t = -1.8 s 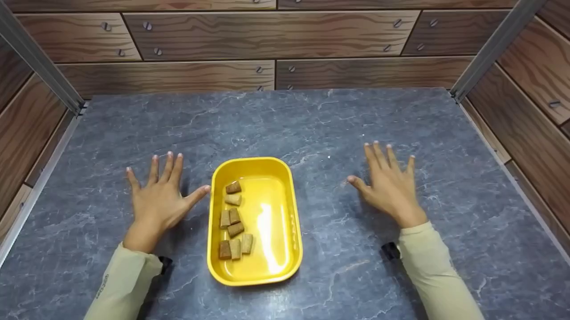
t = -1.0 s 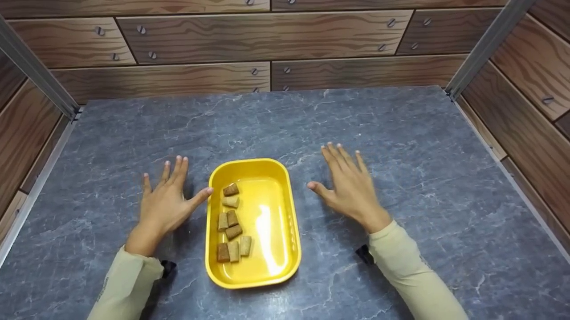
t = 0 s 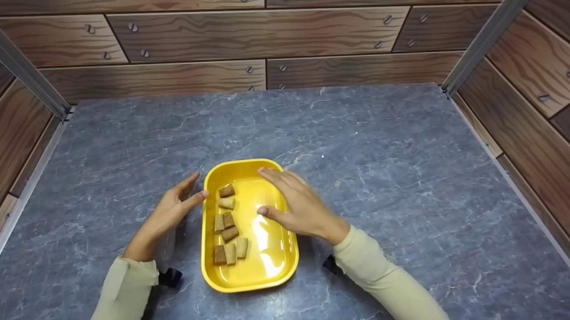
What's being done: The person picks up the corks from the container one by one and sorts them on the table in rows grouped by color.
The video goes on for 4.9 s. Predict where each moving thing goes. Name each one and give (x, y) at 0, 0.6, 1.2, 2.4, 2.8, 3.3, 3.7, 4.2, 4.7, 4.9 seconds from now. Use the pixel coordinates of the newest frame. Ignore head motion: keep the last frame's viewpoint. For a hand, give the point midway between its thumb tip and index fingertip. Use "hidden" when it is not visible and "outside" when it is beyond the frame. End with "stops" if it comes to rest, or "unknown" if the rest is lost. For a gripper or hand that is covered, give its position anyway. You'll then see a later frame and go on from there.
light tan cork: (241, 248) (241, 248) (241, 248) (241, 248) (241, 249) (240, 249) (240, 247) (259, 219) (280, 202) (287, 195)
left hand: (214, 185) (220, 192) (221, 194) stops
right hand: (269, 192) (246, 216) (249, 239) (255, 248) (253, 249) (250, 248) (253, 247) (270, 223) (290, 207) (297, 202)

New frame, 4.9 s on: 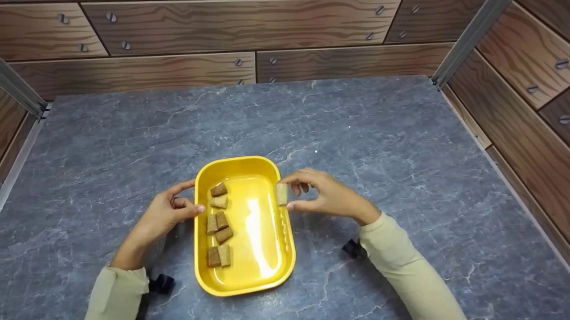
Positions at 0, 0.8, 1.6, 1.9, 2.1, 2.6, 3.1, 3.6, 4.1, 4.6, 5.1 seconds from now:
light tan cork: (281, 194) (301, 182) (304, 187) stops
right hand: (292, 200) (309, 189) (314, 192) (313, 192) (312, 192) (308, 181) (278, 198) (246, 231) (235, 252) (236, 256) (236, 258)

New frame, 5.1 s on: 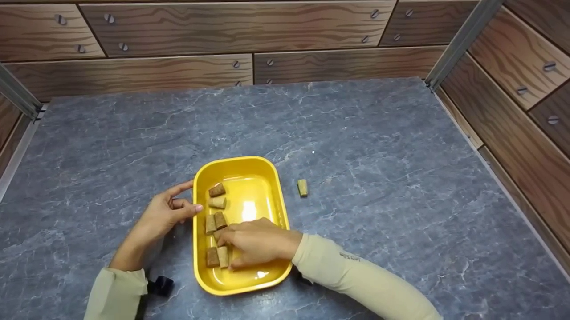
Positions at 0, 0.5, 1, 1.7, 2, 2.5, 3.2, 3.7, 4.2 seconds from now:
light tan cork: (223, 257) (224, 256) (226, 236) (258, 190) (273, 174) (300, 162) (318, 174) (320, 181) (321, 185)
right hand: (234, 258) (234, 254) (237, 241) (268, 196) (282, 183) (307, 170) (324, 181) (328, 187) (330, 191)

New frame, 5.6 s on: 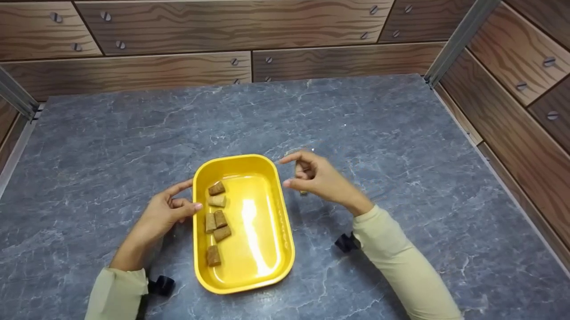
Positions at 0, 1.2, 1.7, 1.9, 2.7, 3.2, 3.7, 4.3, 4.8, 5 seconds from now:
dark brown cork: (213, 256) (213, 256) (213, 256) (213, 256) (213, 258) (214, 254) (227, 231) (272, 210) (305, 211) (312, 215)
right hand: (290, 177) (230, 242) (227, 254) (227, 255) (226, 260) (227, 255) (242, 233) (284, 211) (316, 213) (323, 218)

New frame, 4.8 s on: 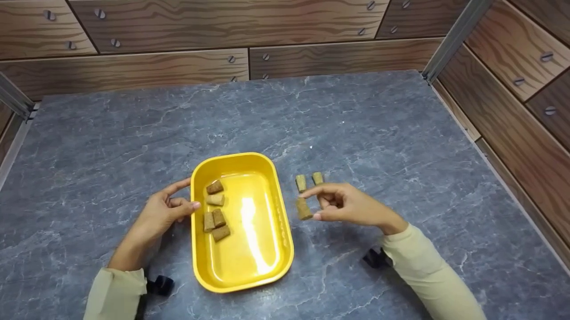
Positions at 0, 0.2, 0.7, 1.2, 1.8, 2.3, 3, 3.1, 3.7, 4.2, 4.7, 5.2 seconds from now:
dark brown cork: (304, 209) (311, 213) (313, 222) (312, 225) (307, 230) stops
dark brown cork: (221, 233) (221, 233) (221, 233) (221, 233) (221, 233) (221, 233) (221, 233) (221, 233) (221, 233) (220, 232) (222, 241) (225, 251)
right hand: (315, 210) (321, 215) (321, 225) (321, 229) (319, 223) (296, 208) (246, 221) (243, 223) (233, 238) (236, 238) (236, 242) (239, 248)

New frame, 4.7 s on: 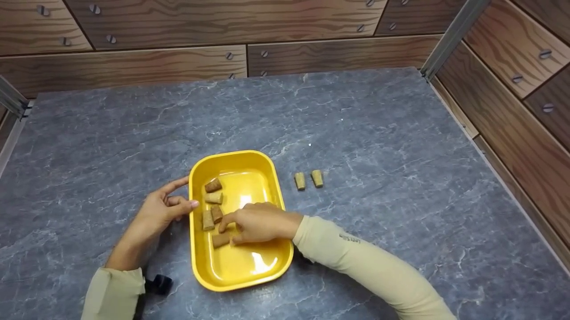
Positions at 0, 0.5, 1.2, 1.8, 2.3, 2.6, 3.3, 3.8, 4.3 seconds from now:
dark brown cork: (221, 239) (224, 250) (226, 252) (224, 243) (249, 224) (280, 212) (342, 198) (337, 212) (330, 217)
right hand: (235, 240) (238, 246) (238, 254) (236, 245) (260, 228) (290, 216) (348, 201) (345, 215) (337, 221)

